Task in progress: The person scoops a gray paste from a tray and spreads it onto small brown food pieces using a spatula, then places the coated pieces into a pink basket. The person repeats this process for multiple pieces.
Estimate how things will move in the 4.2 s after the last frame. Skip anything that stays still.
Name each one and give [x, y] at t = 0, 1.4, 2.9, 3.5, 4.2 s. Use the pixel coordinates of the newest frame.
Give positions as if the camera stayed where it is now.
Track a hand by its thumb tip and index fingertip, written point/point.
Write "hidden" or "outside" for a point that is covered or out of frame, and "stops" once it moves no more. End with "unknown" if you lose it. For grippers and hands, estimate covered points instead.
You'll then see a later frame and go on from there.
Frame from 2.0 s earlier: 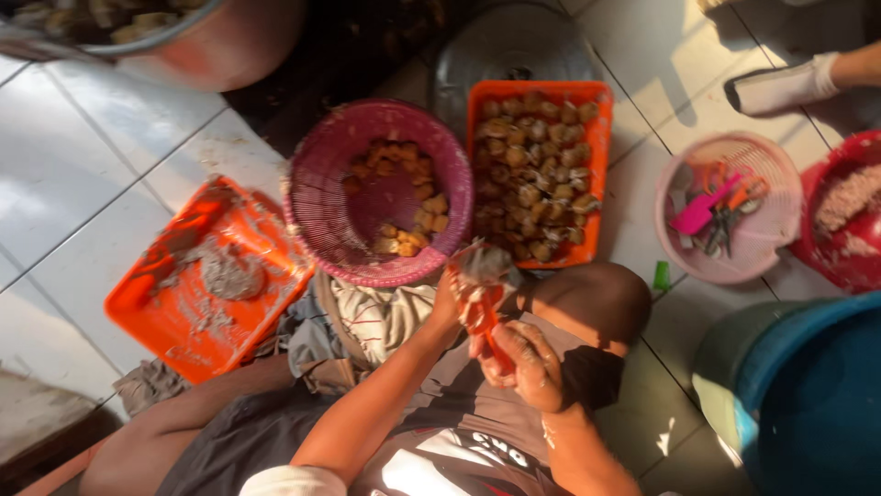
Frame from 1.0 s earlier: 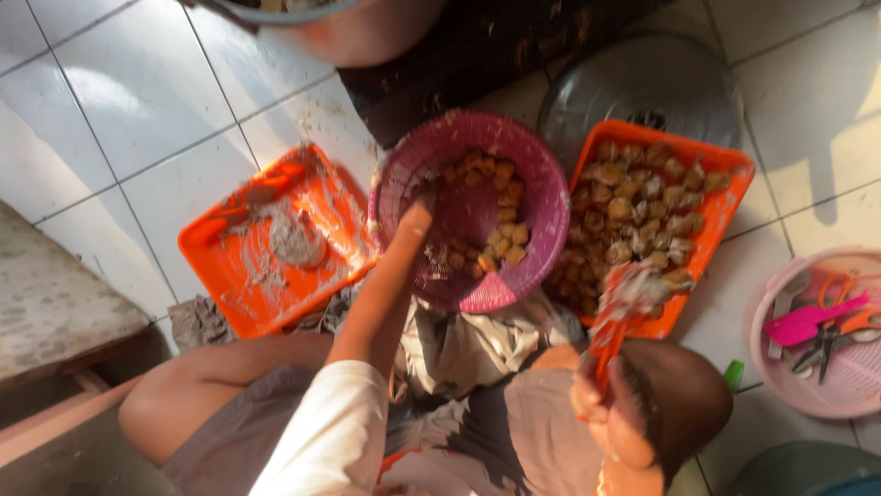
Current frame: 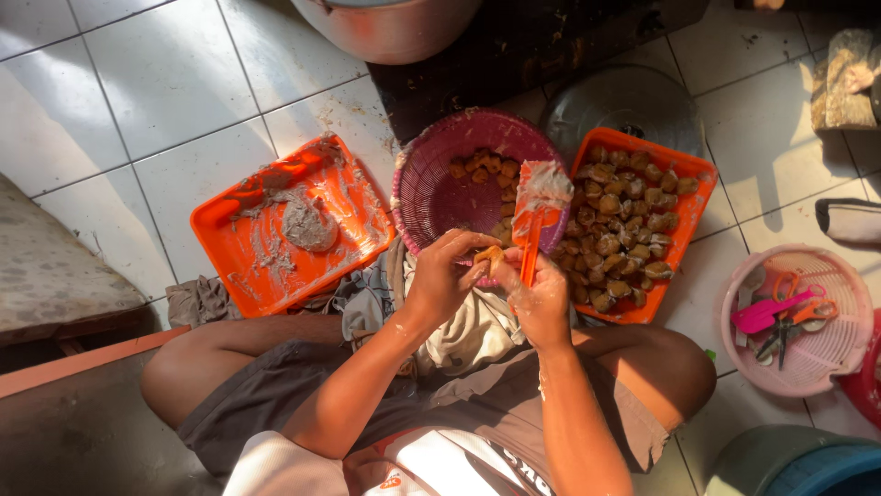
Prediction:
orange plastic spatula: [537, 220] [514, 251] [669, 297] [651, 269] [561, 201]
brown fried tofu piece: [489, 256] [478, 248] [561, 279] hidden hidden
left hand: [492, 266]/[497, 240] [478, 275]/[467, 219] [559, 282]/[571, 280] [459, 198]/[453, 170] [498, 255]/[494, 238]
right hand: [499, 268]/[500, 255] [518, 274]/[520, 267] [666, 328]/[634, 320] [651, 299]/[614, 304] [509, 248]/[522, 242]

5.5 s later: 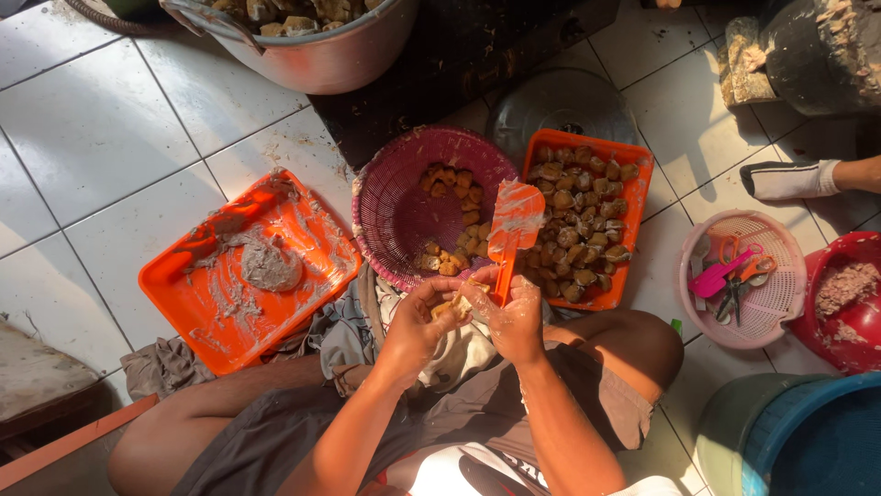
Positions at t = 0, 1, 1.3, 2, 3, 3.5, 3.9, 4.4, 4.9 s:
orange plastic spatula: [511, 238] [502, 261] [499, 261] [492, 267] [691, 283] [642, 277] [549, 260] [331, 266] [292, 281]
brown fried tofu piece: [449, 309] [438, 238] [440, 252] [451, 275] [591, 233] hidden hidden hidden hidden
brown fried tofu piece: hidden hidden hidden hidden hidden hidden hidden [323, 349] [264, 378]
left hand: [462, 306]/[463, 291] [421, 252]/[406, 216] [428, 259]/[410, 223] [454, 301]/[428, 237] [606, 244]/[580, 203] [437, 212]/[428, 187] [442, 242]/[438, 224] [313, 339]/[328, 330] [256, 375]/[266, 362]
right hand: [467, 289]/[472, 280] [516, 294]/[518, 284] [504, 301]/[497, 290] [515, 292]/[507, 273] [676, 302]/[652, 289] [633, 300]/[605, 292] [541, 292]/[522, 290] [342, 280]/[330, 279] [306, 309]/[303, 311]

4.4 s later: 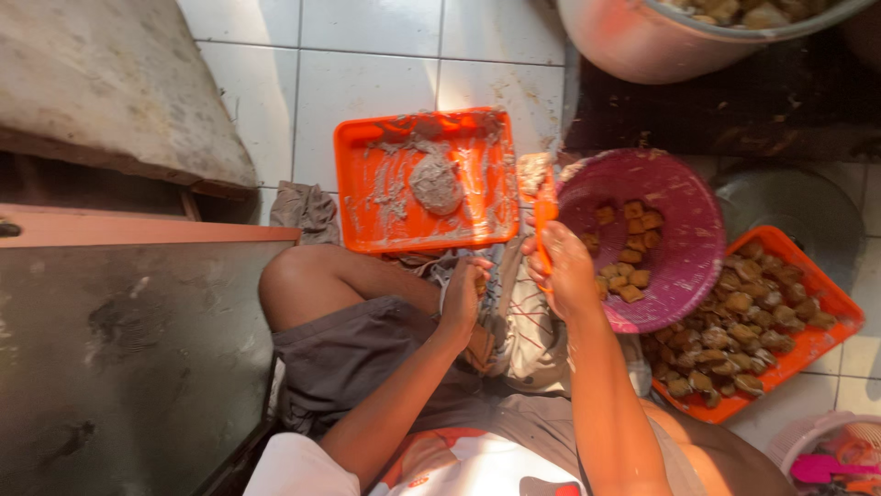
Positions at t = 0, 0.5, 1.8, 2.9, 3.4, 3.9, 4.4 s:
orange plastic spatula: [545, 214] [454, 194] [614, 230] [681, 313] [701, 353] [786, 416] [810, 438]
brown fried tofu piece: [479, 276] [424, 268] [540, 230] [661, 274] [755, 326] [742, 319] hidden
left hand: [476, 262]/[492, 263] [421, 261]/[433, 256] [549, 229]/[551, 225] [676, 304]/[668, 260] [751, 345]/[761, 308] [763, 330]/[754, 311] [595, 235]/[607, 208]
right hand: [549, 232]/[534, 224] [450, 226]/[445, 225] [603, 275]/[584, 275] [700, 350]/[710, 325] [722, 389]/[689, 351] [775, 450]/[733, 410] [791, 471]/[750, 434]

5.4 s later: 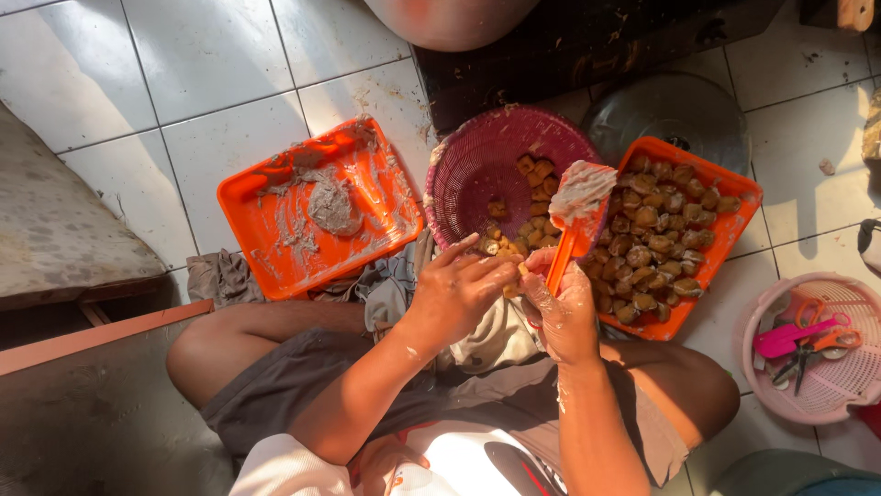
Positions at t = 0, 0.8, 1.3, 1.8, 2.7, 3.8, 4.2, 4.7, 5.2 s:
orange plastic spatula: [574, 223] [590, 225] [541, 260] [533, 246] [547, 259] [502, 283] [715, 325] [736, 318] [696, 291]
brown fried tofu piece: [511, 273] [511, 285] [490, 227] [493, 245] [470, 239] [519, 246] [583, 294] hidden hidden
left hand: [499, 283]/[511, 268] [504, 295]/[511, 280] [493, 231]/[477, 243] [499, 257]/[476, 262] [491, 266]/[479, 216] [533, 269]/[525, 230] [587, 301]/[587, 293] [558, 257]/[563, 239] [537, 216]/[528, 207]
right hand: [530, 274]/[534, 266] [532, 280]/[539, 263] [546, 291]/[507, 295] [529, 285]/[516, 269] [555, 286]/[561, 257] [523, 304]/[524, 290] [689, 350]/[664, 326] [720, 342]/[679, 314] [684, 323]/[641, 299]

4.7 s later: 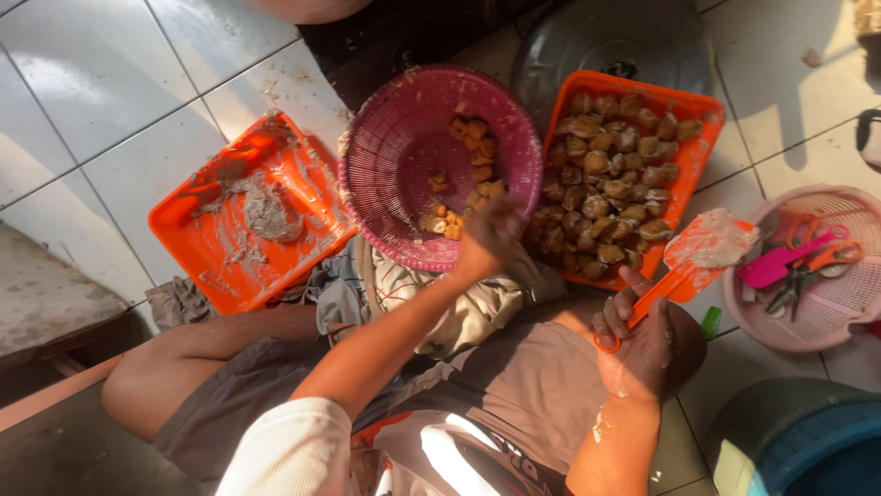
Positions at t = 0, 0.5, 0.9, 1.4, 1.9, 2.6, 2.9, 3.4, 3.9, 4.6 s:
orange plastic spatula: [686, 269] [633, 247] [417, 194] [301, 227] [248, 198] [294, 188] [323, 199] [348, 244] [344, 254] [359, 255]
brown fried tofu piece: hidden hidden [331, 224] [268, 313] [253, 319] [278, 259] [310, 269] [284, 248] [282, 258] [252, 274]
left hand: [512, 222]/[516, 202] [496, 178]/[486, 169] [337, 227]/[331, 228] [258, 317]/[264, 313] [249, 315]/[251, 319] [271, 269]/[281, 266] [291, 278]/[311, 262] [268, 260]/[280, 234] [267, 273]/[280, 242] [271, 281]/[213, 240]
right hand: [668, 298]/[628, 271] [621, 285]/[580, 263] [414, 239]/[401, 233] [309, 235]/[308, 243] [263, 210]/[262, 223] [285, 262]/[298, 250] [316, 271]/[326, 264] [380, 284]/[356, 258] [372, 276]/[353, 248] [398, 274]/[369, 243]

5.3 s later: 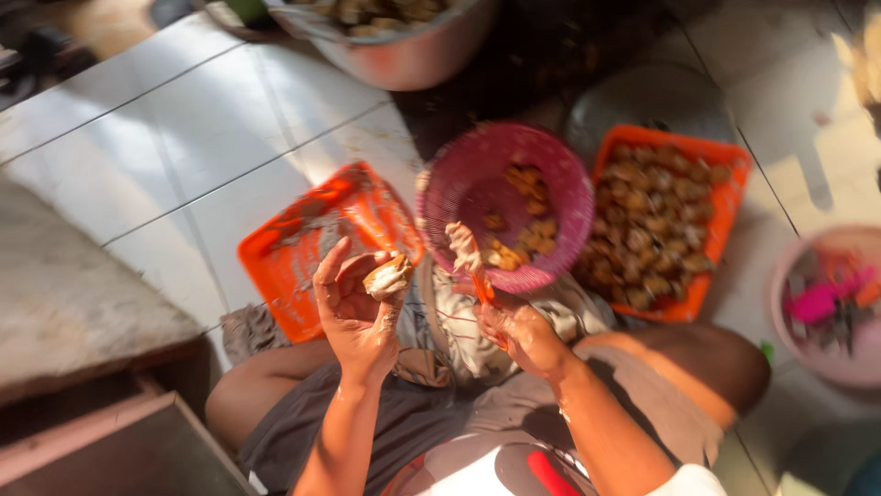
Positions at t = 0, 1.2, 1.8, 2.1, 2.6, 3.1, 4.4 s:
orange plastic spatula: [476, 270] [731, 310] [646, 278] [588, 249] [537, 274] [542, 256] [513, 281]
brown fried tofu piece: hidden hidden [533, 239] [529, 287] [481, 306] [495, 299] [462, 281]
left hand: [408, 292]/[359, 249] [534, 228]/[524, 214] [544, 243]/[537, 226] [519, 294]/[527, 271] [472, 311]/[471, 290] [479, 308]/[485, 296] [459, 322]/[453, 265]
right hand: [490, 310]/[474, 298] [729, 347]/[683, 321] [619, 315]/[605, 308] [540, 301]/[545, 280] [487, 323]/[495, 297] [497, 303]/[495, 293] [530, 307]/[519, 296]

